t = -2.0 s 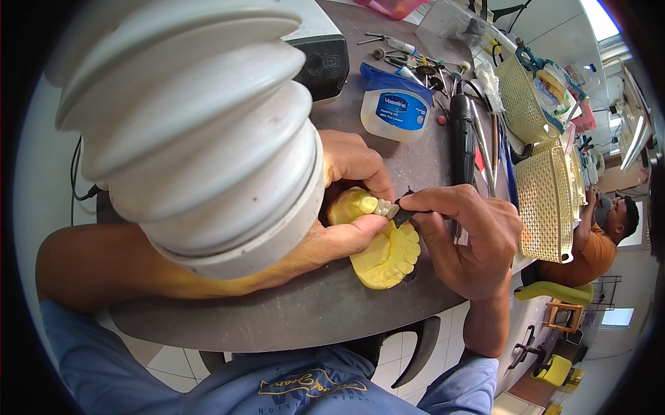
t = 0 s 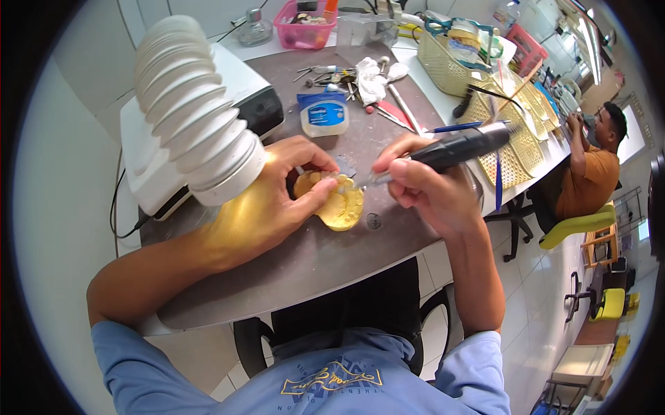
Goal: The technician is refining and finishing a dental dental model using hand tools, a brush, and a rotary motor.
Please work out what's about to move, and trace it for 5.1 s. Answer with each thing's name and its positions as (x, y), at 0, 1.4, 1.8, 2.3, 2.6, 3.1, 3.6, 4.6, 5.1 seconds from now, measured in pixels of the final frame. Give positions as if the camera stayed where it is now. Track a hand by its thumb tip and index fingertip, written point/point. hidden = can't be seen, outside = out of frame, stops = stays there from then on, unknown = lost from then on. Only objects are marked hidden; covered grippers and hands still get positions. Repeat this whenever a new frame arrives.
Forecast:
small tooth-colored dental bridge: (342, 181) (301, 184) (336, 203) (328, 230) (337, 234) (336, 215) (333, 193) (334, 200) (303, 197)
black rotary handpiece: (442, 154) (367, 102) (367, 102) (367, 102) (367, 102) (367, 102) (365, 85) (376, 209) (426, 140)
blue tool and clear brush: (499, 178) (486, 244) (395, 93) (410, 114) stops
wooden brush and blue pen: (462, 127) (462, 127) (462, 127) (462, 127) (455, 129) (333, 36) (268, 77) stops
left hand: (330, 185)/(325, 175) (299, 187)/(303, 177) (319, 213)/(342, 200) (327, 242)/(338, 223) (335, 244)/(345, 231) (338, 229)/(350, 208) (338, 203)/(347, 183) (326, 209)/(340, 195) (304, 200)/(309, 185)
right hand: (383, 159)/(373, 166) (479, 262)/(482, 244) (395, 109)/(415, 120) (433, 84)/(466, 108) (469, 153)/(479, 154) (353, 41)/(368, 26) (368, 109)/(400, 126) (353, 230)/(388, 191) (387, 174)/(395, 177)

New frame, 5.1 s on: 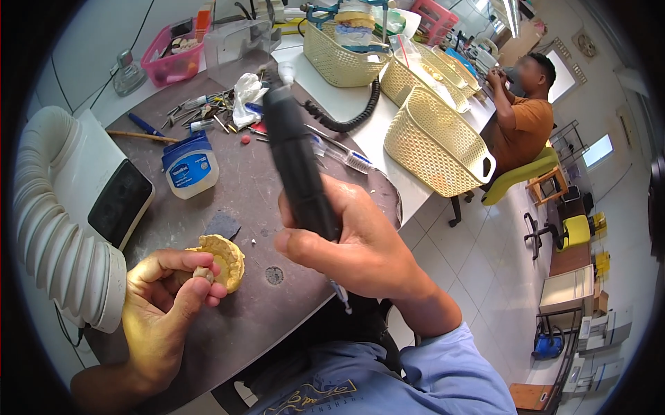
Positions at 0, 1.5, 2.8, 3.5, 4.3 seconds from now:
small tooth-colored dental bridge: (204, 275) (221, 274) (234, 276) stops
black rotary handpiece: (306, 192) (266, 222) (278, 334) stops
left hand: (204, 279)/(207, 259) (220, 284)/(228, 259) (226, 286)/(237, 261) (230, 290)/(239, 263) (231, 290)/(240, 264)
right hand: (276, 236)/(290, 230) (275, 273)/(323, 238) (251, 317)/(279, 286) stops

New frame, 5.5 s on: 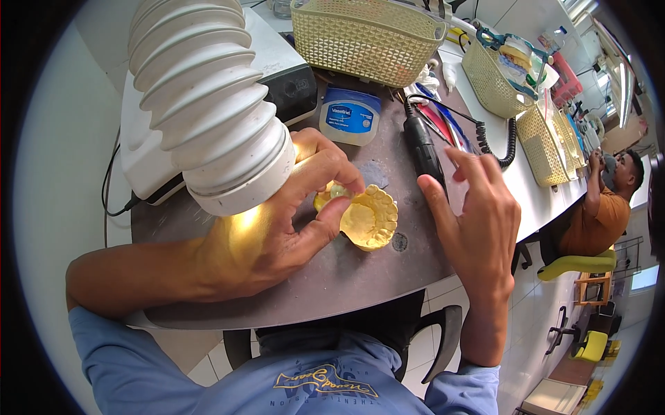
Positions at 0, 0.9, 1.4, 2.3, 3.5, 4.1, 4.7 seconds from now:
yellow dental model: (361, 216) (357, 211) (358, 212) (366, 213) (370, 203) (366, 214) (369, 217)
small tooth-colored dental bridge: (340, 191) (348, 182) (352, 183) (367, 180) (367, 174) (362, 184) (368, 188)
dark square of articulating paper: (372, 174) (372, 174) (372, 174) hidden hidden (387, 180) (406, 182)
left hand: (333, 207)/(351, 189) (345, 192)/(352, 175) (349, 189)/(349, 173) (350, 196)/(348, 171) (348, 180)/(350, 158) (354, 198)/(359, 173) (359, 203)/(359, 183)
right hand: (420, 194)/(449, 159) (346, 252)/(383, 182) (397, 171)/(392, 151) (374, 188)/(369, 174) (395, 142)/(393, 137) (404, 179)/(394, 165) (426, 179)/(417, 168)

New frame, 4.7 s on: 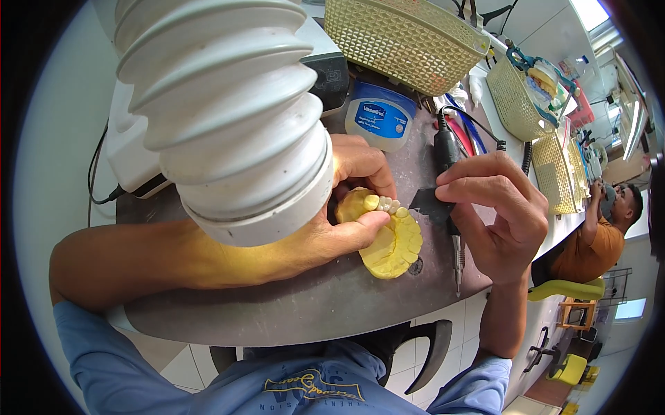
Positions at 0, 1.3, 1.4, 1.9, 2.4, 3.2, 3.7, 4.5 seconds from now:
yellow dental model: (384, 237) (388, 248) stops
small tooth-colored dental bridge: (388, 204) (395, 215) stops
dark square of articulating paper: (429, 203) (423, 217) (426, 220) (418, 222) (427, 216) (414, 224) (414, 214) (410, 220)
left hand: (376, 220)/(377, 198) (377, 234)/(382, 210) (380, 234)/(382, 212) (382, 235)/(381, 215) (390, 234)/(385, 212) (383, 234)/(381, 210) (381, 230)/(382, 208) (369, 225)/(379, 205)
right hand: (449, 201)/(445, 190) (430, 228)/(431, 207) (429, 228)/(429, 208) (429, 242)/(421, 220) (435, 228)/(443, 204) (433, 243)/(429, 218) (426, 225)/(435, 170) (421, 224)/(411, 204)

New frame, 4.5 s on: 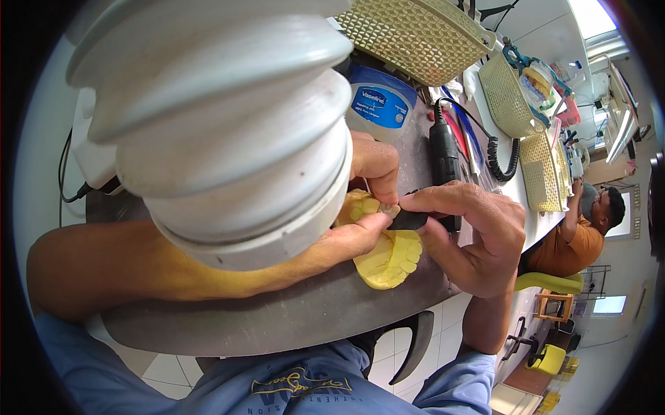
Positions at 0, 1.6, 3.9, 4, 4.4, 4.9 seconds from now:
yellow dental model: (382, 247) (380, 245) (387, 225) stops
small tooth-colored dental bridge: (389, 210) (384, 212) (398, 272) (397, 274) (399, 270) (402, 269)
dark square of articulating paper: (408, 218) (415, 160) (400, 162) stops
black rotary handpiece: (446, 178) (446, 178) (447, 346) (446, 348) (447, 344) (452, 343)
left hand: (362, 221)/(373, 199) (380, 226)/(381, 203) (388, 291)/(397, 264) stops
right hand: (417, 220)/(408, 199) (435, 185)/(426, 158) (389, 324)/(437, 298) (389, 324)/(437, 299) (393, 323)/(436, 297) (400, 328)/(442, 296)

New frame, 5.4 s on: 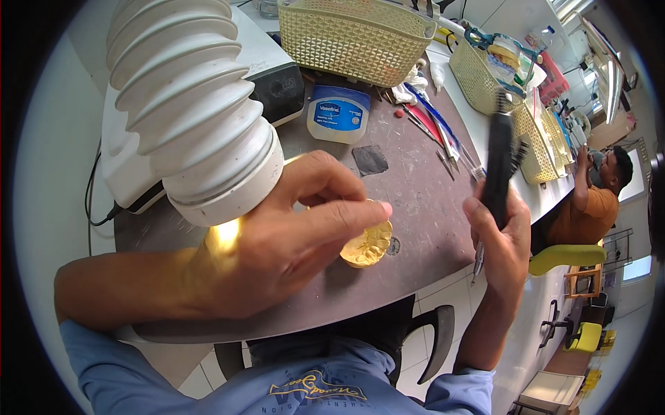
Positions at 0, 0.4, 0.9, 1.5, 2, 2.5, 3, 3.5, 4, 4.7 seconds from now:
yellow dental model: (366, 243) (366, 243) (359, 225) (358, 227) (360, 219) (355, 221) (357, 227) (356, 229) (359, 233) (360, 236)
small tooth-colored dental bridge: (360, 215) (347, 191) (345, 193) (346, 196) (347, 193) (347, 193) (355, 197) (362, 197) stops
dark square of articulating paper: (370, 159) (370, 159) (370, 159) (364, 160) (378, 163) (409, 155) (401, 181) (406, 185) (400, 198) (386, 200)
black rotary handpiece: (496, 182) (425, 178) stops
left hand: (342, 227)/(388, 215) (341, 206)/(352, 184) (338, 209)/(352, 188) (334, 210)/(348, 189) (334, 193)/(342, 186) (339, 207)/(340, 192) (346, 208)/(345, 195) (357, 209)/(357, 190) (354, 218)/(355, 198) (359, 218)/(356, 202)
right hand: (464, 203)/(474, 202) (422, 196)/(446, 174) (430, 180)/(446, 162) (390, 167)/(377, 147) (382, 170)/(379, 148) (410, 168)/(419, 140) (411, 191)/(407, 166) (429, 187)/(415, 173) (422, 211)/(406, 190) (413, 220)/(395, 190)

